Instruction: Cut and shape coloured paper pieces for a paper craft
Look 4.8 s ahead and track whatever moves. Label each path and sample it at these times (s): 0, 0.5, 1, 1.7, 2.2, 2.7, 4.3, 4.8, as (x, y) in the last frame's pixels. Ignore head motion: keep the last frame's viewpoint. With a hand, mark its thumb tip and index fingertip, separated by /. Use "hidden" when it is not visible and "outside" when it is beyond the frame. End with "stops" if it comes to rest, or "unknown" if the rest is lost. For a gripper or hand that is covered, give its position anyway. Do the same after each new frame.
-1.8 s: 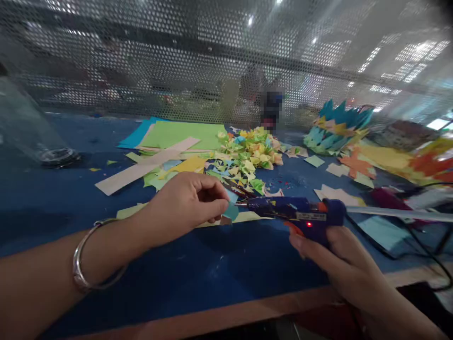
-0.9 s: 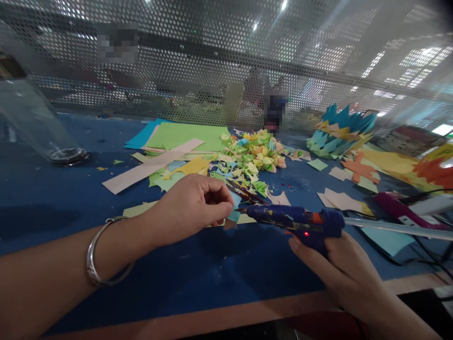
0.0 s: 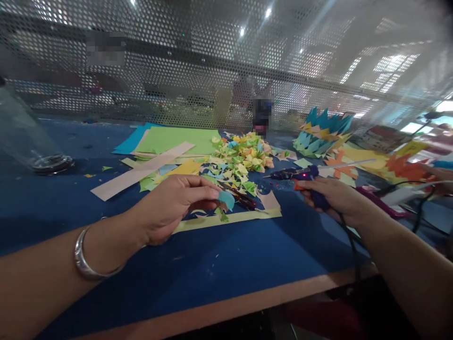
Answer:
blue hot glue gun: (301, 176) (294, 182) stops
small folded blue and pink paper piece: (226, 199) (226, 193) (227, 190) (223, 190) (221, 222) stops
light blue paper scrap: hidden hidden hidden (221, 199) (221, 199) (221, 199) (238, 156) (235, 157)
brown round disc template: hidden hidden hidden hidden (158, 240) (158, 240) hidden (216, 161)
left hand: (224, 191)/(221, 195) (222, 184)/(220, 187) (226, 191)/(221, 187) (223, 193)/(216, 197) (212, 205)/(213, 205) (198, 173)/(203, 164) unknown
right hand: (295, 182)/(306, 194) (252, 202)/(255, 203) (236, 194)/(240, 204) (234, 198)/(233, 204) (272, 215)/(273, 220) (292, 208)/(292, 211) (248, 162)/(251, 169) (248, 160)/(249, 169)

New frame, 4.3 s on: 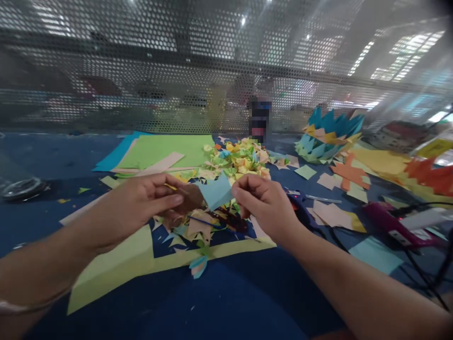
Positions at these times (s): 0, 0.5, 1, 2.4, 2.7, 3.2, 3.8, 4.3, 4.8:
light blue paper scrap: (216, 192) (214, 191) (209, 202) (209, 202) (208, 210) (204, 213) (200, 217) stops
brown round disc template: hidden (190, 198) (189, 211) (184, 210) (178, 197) (213, 220) (209, 230) (209, 237) (208, 245)
long pale pink paper strip: (157, 168) (157, 168) (157, 168) (157, 168) (157, 168) (157, 168) (150, 176) (119, 197) (113, 199)
right hand: (233, 190)/(237, 198) (233, 188)/(236, 199) (226, 197)/(230, 205) (226, 198)/(231, 206) (219, 205)/(230, 212) (219, 205)/(228, 213) (215, 213)/(227, 221) (212, 221)/(223, 227) (210, 230)/(221, 236)

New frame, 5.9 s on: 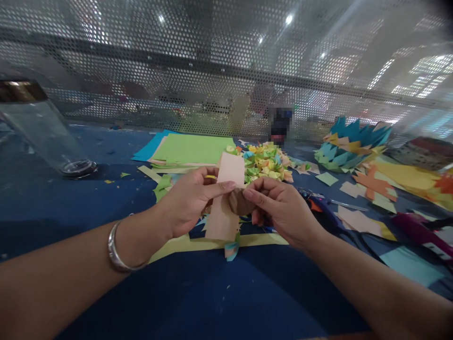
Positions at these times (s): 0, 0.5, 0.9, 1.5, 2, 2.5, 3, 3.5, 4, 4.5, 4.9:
brown round disc template: (241, 201) (252, 190) (235, 202) (235, 202) (235, 203) (235, 202) (234, 201) (238, 205) (238, 201) (232, 191) (222, 179)
long pale pink paper strip: (226, 195) (231, 188) (223, 176) (221, 172) (222, 173) (223, 171) (225, 171) (231, 172) (235, 172) (230, 166) (218, 155)
left hand: (244, 180)/(233, 177) (238, 180)/(241, 193) (235, 179)/(241, 192) (238, 202)/(245, 197) (239, 204)/(245, 200) (244, 203)/(253, 199) (247, 200)/(249, 190) (250, 205)/(246, 174) (250, 202)/(249, 201) (242, 192)/(242, 191) (231, 178)/(228, 182)
right hand: (244, 190)/(249, 197) (258, 184)/(258, 181) (241, 203)/(237, 191) (238, 217)/(234, 195) (236, 218)/(234, 198) (240, 217)/(234, 193) (243, 205)/(244, 186) (243, 204)/(249, 196) (246, 196)/(251, 196) (250, 194)/(251, 194) (262, 216)/(266, 218)

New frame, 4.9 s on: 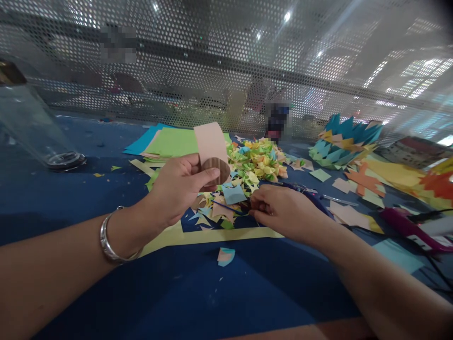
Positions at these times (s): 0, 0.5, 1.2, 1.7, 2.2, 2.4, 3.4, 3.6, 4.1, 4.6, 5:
brown round disc template: (216, 172) (220, 172) (209, 164) (214, 171) (218, 172) (221, 174) (228, 178) (229, 180) (227, 180) stops
long pale pink paper strip: (211, 144) (212, 145) (208, 139) (215, 144) (217, 145) (218, 147) (225, 151) (230, 154) (233, 156) stops
small dark scissors: (246, 204) (245, 195) (241, 197) (237, 199) (247, 175) (253, 179) (250, 180) stops
left hand: (224, 171)/(222, 175) (228, 170)/(231, 170) (217, 163)/(219, 165) (223, 170)/(224, 173) (227, 171)/(225, 174) (230, 171)/(227, 173) (235, 177)/(236, 177) (236, 179)/(238, 178) (235, 178)/(235, 179) (237, 178)/(236, 182) (235, 181)/(240, 176)
right hand: (255, 211)/(260, 212) (253, 193)/(257, 203) (252, 200)/(251, 198) (240, 208)/(241, 198) (252, 177)/(248, 186) (247, 186)/(253, 193) (251, 181)/(253, 202) (252, 181)/(254, 202) (253, 182)/(255, 204) stops

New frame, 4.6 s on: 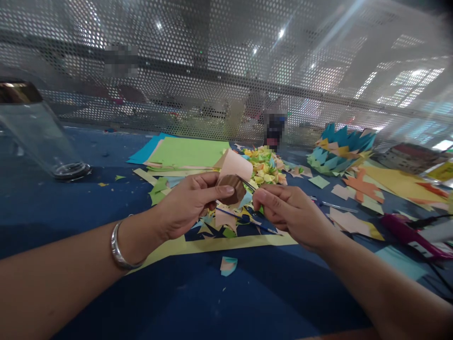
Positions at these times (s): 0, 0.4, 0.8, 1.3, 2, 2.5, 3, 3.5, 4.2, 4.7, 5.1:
brown round disc template: (231, 189) (228, 189) (227, 191) (227, 191) (225, 192) (224, 193) (226, 194) (226, 194) (233, 200) stops
long pale pink paper strip: (236, 165) (238, 167) (239, 169) (242, 172) (240, 175) (237, 178) (229, 175) (227, 175) (219, 168) stops
left hand: (239, 187)/(238, 191) (238, 190)/(242, 185) (235, 192)/(242, 186) (236, 193)/(239, 186) (235, 194)/(240, 185) (235, 197)/(234, 193) (235, 197)/(233, 194) (235, 197)/(237, 192) (243, 208)/(240, 200) (245, 207)/(240, 202) (242, 207)/(247, 202)
right hand: (255, 190)/(258, 211) (255, 191)/(260, 211) (256, 194)/(261, 213) (257, 193)/(261, 213) (257, 194)/(262, 214) (255, 198)/(262, 215) (255, 198)/(262, 214) (254, 199)/(261, 214) (259, 189)/(259, 202) (255, 201)/(260, 214) (254, 207)/(260, 218)

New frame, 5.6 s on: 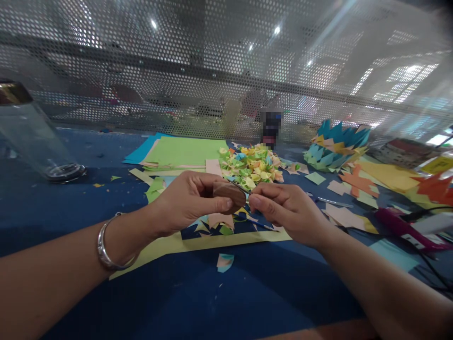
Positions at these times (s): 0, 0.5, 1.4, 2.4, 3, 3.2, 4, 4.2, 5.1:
small dark scissors: (248, 195) (246, 193) (244, 187) (247, 189) (246, 190) (246, 190) (245, 192) (244, 192) (251, 191)
left hand: (237, 205)/(242, 201) (239, 214)/(240, 200) (238, 193)/(237, 194) (239, 194)/(241, 196) (236, 196)/(240, 197) (235, 198)/(240, 198) (234, 202)/(221, 214) (234, 201)/(223, 214) (238, 213)/(238, 219)
right hand: (249, 200)/(257, 214) (239, 205)/(245, 207) (247, 194)/(255, 209) (249, 196)/(258, 212) (249, 198)/(264, 214) (249, 199)/(265, 215) (249, 200)/(262, 215) (248, 200)/(263, 215) (236, 207)/(245, 205)

